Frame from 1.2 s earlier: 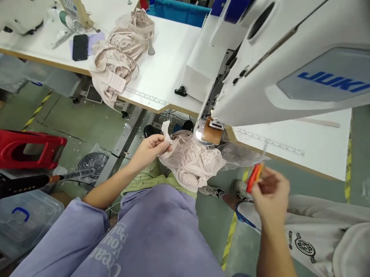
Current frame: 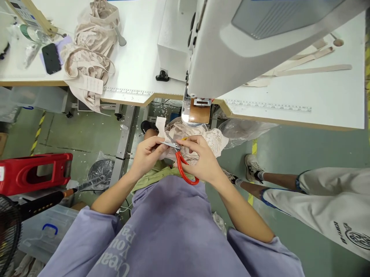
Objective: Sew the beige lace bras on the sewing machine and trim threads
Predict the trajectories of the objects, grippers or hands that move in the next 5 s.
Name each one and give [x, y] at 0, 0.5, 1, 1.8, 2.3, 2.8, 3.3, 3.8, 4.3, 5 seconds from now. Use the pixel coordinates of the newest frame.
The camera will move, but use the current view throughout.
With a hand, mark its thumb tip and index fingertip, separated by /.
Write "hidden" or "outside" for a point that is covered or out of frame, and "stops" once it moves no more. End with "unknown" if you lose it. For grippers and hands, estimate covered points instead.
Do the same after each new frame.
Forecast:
beige lace bra: [194, 141] [197, 140] [199, 141] [191, 146] [192, 145] [193, 144] [201, 146] [197, 144] [194, 147] [190, 150]
red and yellow scissors: [182, 156] [184, 160] [187, 163] [270, 85] [282, 84] stops
thread snips on red cord: hidden hidden hidden hidden hidden [257, 162] [205, 156] [196, 151] [216, 147] [283, 161]
left hand: [168, 146]/[169, 145] [168, 148]/[170, 148] [171, 148]/[172, 150] [142, 140]/[147, 141] unknown
right hand: [176, 164]/[177, 143] [175, 165]/[176, 144] [180, 166]/[180, 146] [265, 95]/[272, 82] [242, 87]/[232, 89] [281, 149]/[268, 149] [202, 159]/[197, 161] [192, 153]/[187, 152] [213, 145]/[205, 150] [349, 142]/[314, 152]

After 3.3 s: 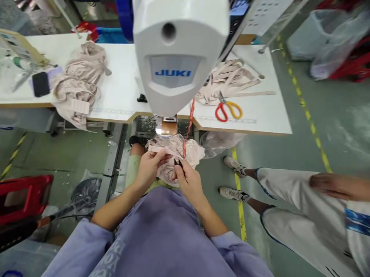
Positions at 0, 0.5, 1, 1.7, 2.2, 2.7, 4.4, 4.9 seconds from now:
beige lace bra: [173, 154] [170, 153] [169, 156] [166, 158] [187, 155] [180, 148] [176, 143] [176, 142]
thread snips on red cord: [179, 162] [171, 159] [185, 154] [237, 162] hidden hidden hidden hidden
left hand: [166, 149]/[166, 151] [164, 151]/[164, 157] [165, 156]/[165, 159] [149, 149]/[149, 153] [183, 165]/[172, 170] [176, 156]/[173, 162] [163, 134]/[164, 129] [163, 133]/[165, 129]
right hand: [176, 166]/[173, 168] [167, 161]/[163, 161] [182, 153]/[177, 157] [270, 144]/[255, 153] [184, 178]/[175, 164] [180, 160]/[179, 162] [175, 114]/[177, 117] [174, 113]/[175, 115]

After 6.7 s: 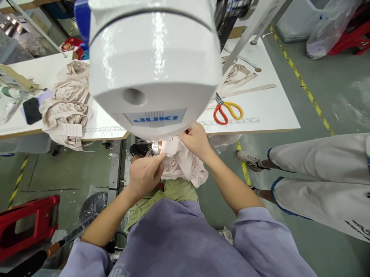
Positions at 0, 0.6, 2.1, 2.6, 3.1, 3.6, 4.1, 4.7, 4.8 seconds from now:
beige lace bra: [182, 163] [173, 175] [172, 176] [175, 174] [170, 184] [176, 194] [170, 193] [177, 203] [176, 203]
beige bra strap: hidden hidden hidden hidden hidden hidden [219, 86] [207, 143] [186, 160]
left hand: [161, 161]/[166, 156] [160, 176]/[158, 165] unknown
right hand: [175, 127]/[173, 127] [177, 162]/[176, 161] [197, 204]/[193, 195] [193, 189]/[192, 182] [177, 198]/[176, 183] [206, 85]/[207, 88] [219, 72]/[222, 78] [207, 125]/[204, 131] [201, 140]/[196, 147]

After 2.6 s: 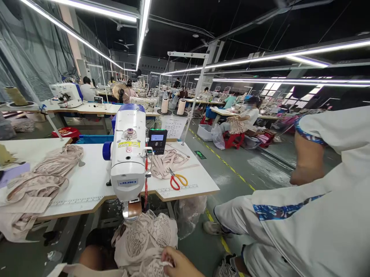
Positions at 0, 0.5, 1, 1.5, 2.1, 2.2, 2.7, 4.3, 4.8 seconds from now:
beige lace bra: [146, 252] [139, 256] [145, 271] [139, 270] [144, 276] [143, 276] outside [140, 233] [141, 235]
beige bra strap: hidden hidden hidden [171, 167] [167, 205] [152, 219] [152, 251] [140, 213] [143, 211]
right hand: [165, 272]/[164, 262] [145, 269]/[145, 256] [165, 166]/[166, 167] [170, 160]/[172, 163] [165, 191]/[164, 196] [161, 201]/[158, 208] [151, 240]/[151, 243] unknown

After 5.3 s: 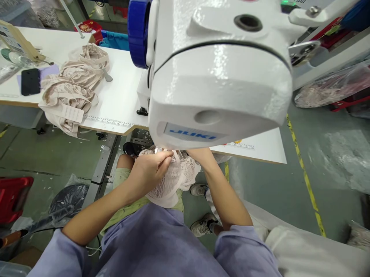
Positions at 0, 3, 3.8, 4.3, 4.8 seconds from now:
beige lace bra: [172, 177] [182, 173] [187, 177] [187, 180] [184, 177]
left hand: [169, 158]/[174, 154] [168, 167]/[171, 154] [169, 166]/[172, 152] [167, 166]/[175, 155] [168, 170]/[173, 156]
right hand: [177, 136]/[177, 141] [219, 86]/[238, 78] [222, 79]/[218, 87] [171, 133]/[177, 128] [176, 133]/[171, 132]

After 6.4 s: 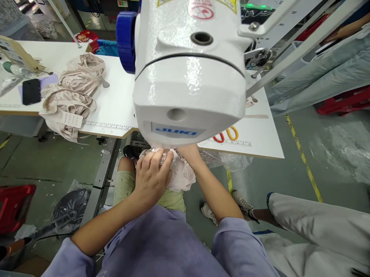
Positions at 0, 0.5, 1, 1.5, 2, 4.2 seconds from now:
beige lace bra: [178, 171] [176, 170] [163, 170] [162, 172] [163, 175] [172, 181]
left hand: [168, 168]/[171, 153] [162, 168]/[162, 152] [149, 154]/[153, 157] [144, 157]/[140, 169] [145, 161]/[145, 171] [160, 202]/[151, 203]

